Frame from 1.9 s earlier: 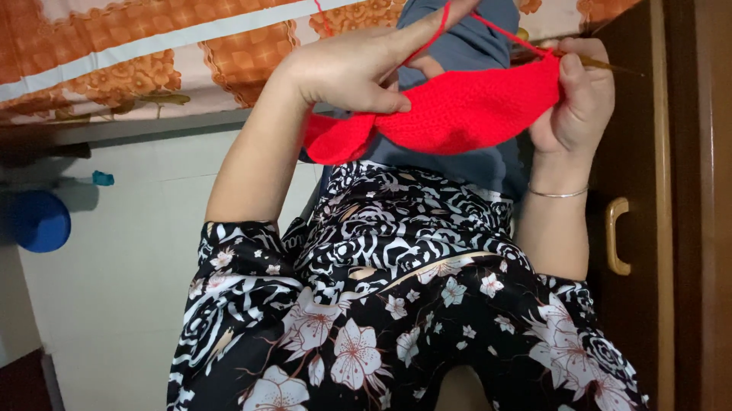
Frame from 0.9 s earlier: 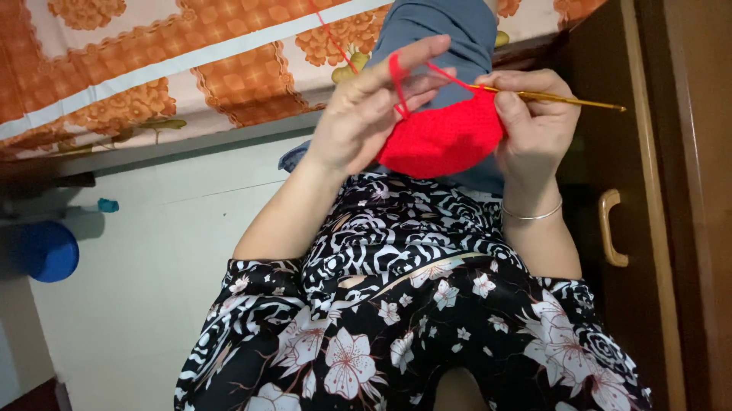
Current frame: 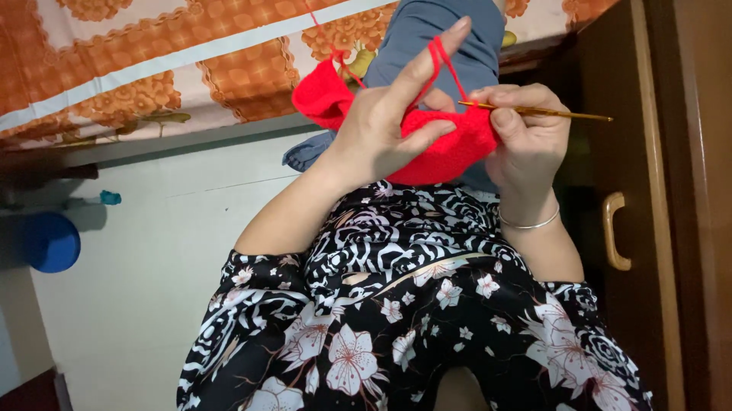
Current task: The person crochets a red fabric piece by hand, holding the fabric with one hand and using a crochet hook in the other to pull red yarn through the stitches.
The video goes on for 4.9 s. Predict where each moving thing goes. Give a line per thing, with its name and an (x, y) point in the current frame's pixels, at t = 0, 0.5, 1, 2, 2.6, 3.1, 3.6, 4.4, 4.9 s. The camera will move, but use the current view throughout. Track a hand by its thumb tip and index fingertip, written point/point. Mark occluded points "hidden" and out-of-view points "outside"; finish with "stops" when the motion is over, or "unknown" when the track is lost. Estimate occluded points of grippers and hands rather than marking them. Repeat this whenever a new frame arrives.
gold crochet hook: (535, 111) (551, 105) (554, 115) (555, 98) (561, 109) (553, 127) (536, 159) (554, 153) (547, 116)
left hand: (447, 128)/(456, 45) (441, 126)/(462, 47) (439, 124)/(460, 44) (444, 132)/(468, 45) (441, 123)/(467, 48) (439, 114)/(468, 53) (461, 122)/(450, 24) (448, 120)/(458, 27) (457, 121)/(474, 40)
right hand: (496, 115)/(501, 104) (497, 117)/(500, 111) (491, 129)/(498, 116) (498, 110)/(503, 105) (489, 114)/(498, 108) (478, 120)/(485, 116) (478, 114)/(489, 107) (499, 133)/(503, 127) (501, 108)/(509, 104)

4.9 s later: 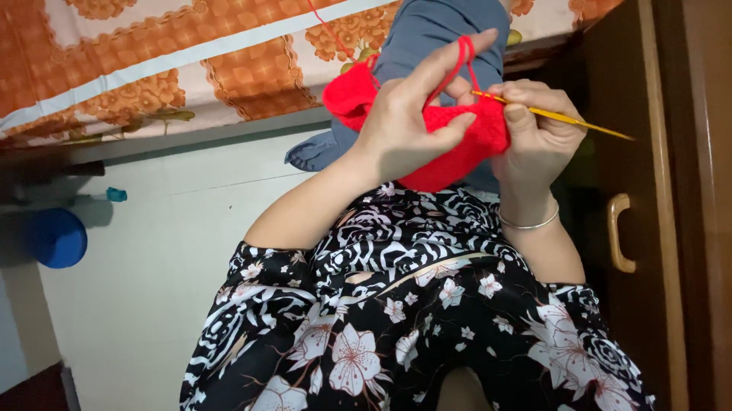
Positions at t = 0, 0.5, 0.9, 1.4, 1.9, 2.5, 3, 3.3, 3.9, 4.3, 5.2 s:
red crocheted fabric piece with its yarn: (444, 151) (447, 122) (448, 137) (437, 159) (419, 159) (430, 141) (444, 142) (447, 141) (445, 147) (440, 145) (455, 157)
gold crochet hook: (552, 115) (542, 88) (538, 92) (575, 116) (581, 131) (553, 98) (537, 104) (540, 100) (557, 90) (575, 91) (524, 146)
left hand: (461, 120)/(479, 37) (481, 106)/(488, 73) (479, 116)/(474, 46) (465, 123)/(478, 40) (448, 128)/(491, 71) (457, 103)/(505, 27) (458, 98)/(496, 23) (470, 101)/(499, 36) (449, 125)/(483, 55) (450, 126)/(486, 60) (475, 117)/(469, 48)
right hand: (506, 106)/(514, 103) (520, 80)/(517, 70) (526, 91)/(519, 79) (517, 115)/(520, 107) (507, 131)/(511, 128) (517, 94)/(515, 89) (488, 96)/(488, 93) (498, 99)/(493, 91) (521, 93)/(516, 92) (531, 100)/(523, 98) (494, 109)/(497, 98)

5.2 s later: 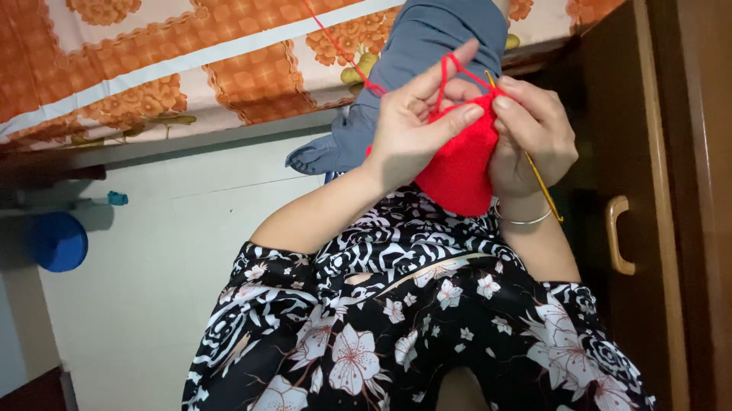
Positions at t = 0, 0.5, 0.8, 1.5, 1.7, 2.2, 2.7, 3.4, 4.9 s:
red crocheted fabric piece with its yarn: (455, 158) (440, 149) (450, 144) (457, 135) (460, 140) (451, 146) (441, 154) (433, 155) (427, 142)
gold crochet hook: (524, 146) (568, 153) (554, 105) (537, 77) (539, 78) (548, 107) (540, 119) (540, 128) (538, 96)
left hand: (475, 118)/(470, 50) (450, 116)/(478, 67) (460, 110)/(486, 66) (470, 114)/(485, 84) (460, 115)/(461, 118) (473, 125)/(476, 56) (465, 116)/(453, 71) (465, 127)/(452, 18) (466, 108)/(470, 27)
right hand: (494, 110)/(497, 99) (526, 142)/(522, 129) (531, 104)/(519, 103) (537, 77)/(525, 58) (548, 80)/(535, 64) (528, 101)/(517, 94) (509, 118)/(505, 110) (497, 121)/(495, 111) (509, 95)/(500, 91)

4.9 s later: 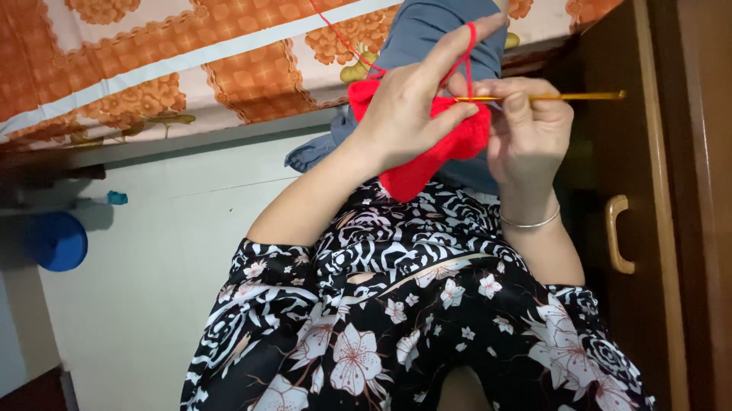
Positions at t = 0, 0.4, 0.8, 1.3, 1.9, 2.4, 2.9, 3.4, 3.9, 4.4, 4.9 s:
red crocheted fabric piece with its yarn: (429, 143) (432, 145) (428, 156) (425, 155) (437, 155) (442, 148) (439, 175) (430, 152) (451, 124) (441, 149) (424, 162)
gold crochet hook: (540, 97) (526, 102) (541, 99) (553, 100) (564, 109) (554, 147) (527, 166) (571, 122) (540, 117) (546, 109) (574, 129)
left hand: (468, 109)/(473, 28) (473, 126)/(470, 37) (442, 138)/(442, 43) (440, 138)/(468, 46) (442, 137)/(474, 57) (452, 107)/(473, 60) (466, 135)/(479, 57) (446, 121)/(471, 51) (464, 94)/(483, 64) (469, 118)/(468, 41) (449, 126)/(478, 65)
right hand: (511, 96)/(502, 92) (495, 102)/(488, 99) (515, 99)/(504, 99) (536, 106)/(514, 108) (533, 109)/(520, 113) (500, 124)/(495, 117) (495, 130)/(502, 131) (532, 118)/(522, 117) (507, 97)/(505, 86) (515, 102)/(508, 97) (522, 125)/(513, 117)

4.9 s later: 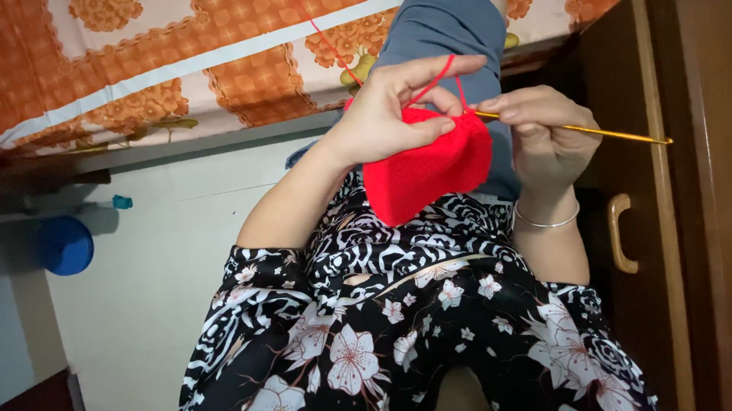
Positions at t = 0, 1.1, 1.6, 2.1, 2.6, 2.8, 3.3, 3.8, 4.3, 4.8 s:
red crocheted fabric piece with its yarn: (421, 162) (434, 140) (446, 134) (440, 137) (426, 152) (422, 151) (422, 154) (427, 154) (434, 144) (432, 158)
gold crochet hook: (570, 127) (541, 96) (534, 108) (542, 105) (532, 100) (546, 97) (564, 101) (570, 108) (534, 152) (541, 154)
left hand: (445, 126)/(472, 65) (447, 94)/(485, 39) (465, 87)/(490, 38) (461, 122)/(463, 50) (443, 135)/(444, 44) (438, 132)/(456, 45) (435, 133)/(461, 44) (446, 125)/(467, 51) (457, 113)/(461, 36) (458, 118)/(466, 37)
right hand: (518, 123)/(508, 116) (521, 91)/(498, 95) (487, 99)/(477, 93) (501, 94)/(501, 86) (504, 99)/(494, 95) (518, 98)/(504, 97) (528, 105)/(517, 105) (528, 106)/(521, 107) (488, 115)/(488, 106) (506, 133)/(503, 131)

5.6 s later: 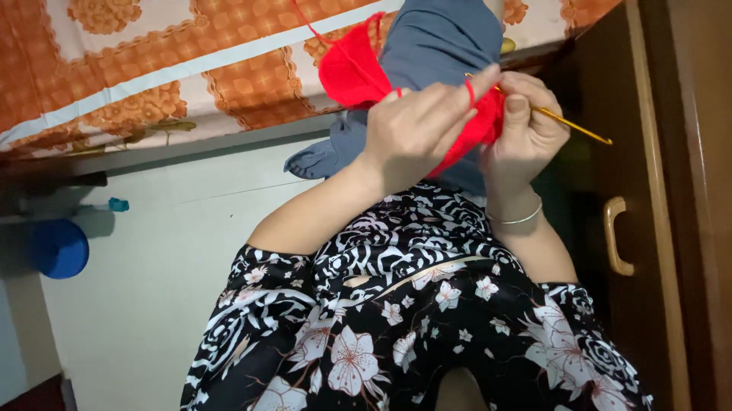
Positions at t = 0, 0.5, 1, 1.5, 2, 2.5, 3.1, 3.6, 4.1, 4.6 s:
red crocheted fabric piece with its yarn: (448, 128) (437, 150) (424, 159) (411, 161) (415, 157) (421, 150) (416, 160) (420, 141) (431, 140) (435, 165)
gold crochet hook: (540, 110) (538, 106) (569, 113) (573, 127) (575, 119) (571, 90) (576, 99) (530, 91) (517, 120) (550, 132)
left hand: (466, 93)/(486, 64) (465, 121)/(466, 48) (442, 130)/(477, 66) (429, 130)/(481, 87) (425, 127)/(484, 84) (428, 132)/(489, 102) (450, 149)/(489, 106) (451, 129)/(489, 80) (462, 121)/(495, 58) (442, 167)/(480, 117)
right hand: (511, 96)/(504, 86) (515, 100)/(505, 91) (535, 114)/(518, 112) (525, 128)/(510, 124) (528, 123)/(512, 113) (541, 100)/(524, 104) (541, 113)/(524, 113) (521, 97)/(503, 100) (482, 116)/(479, 107) (503, 129)/(504, 129)

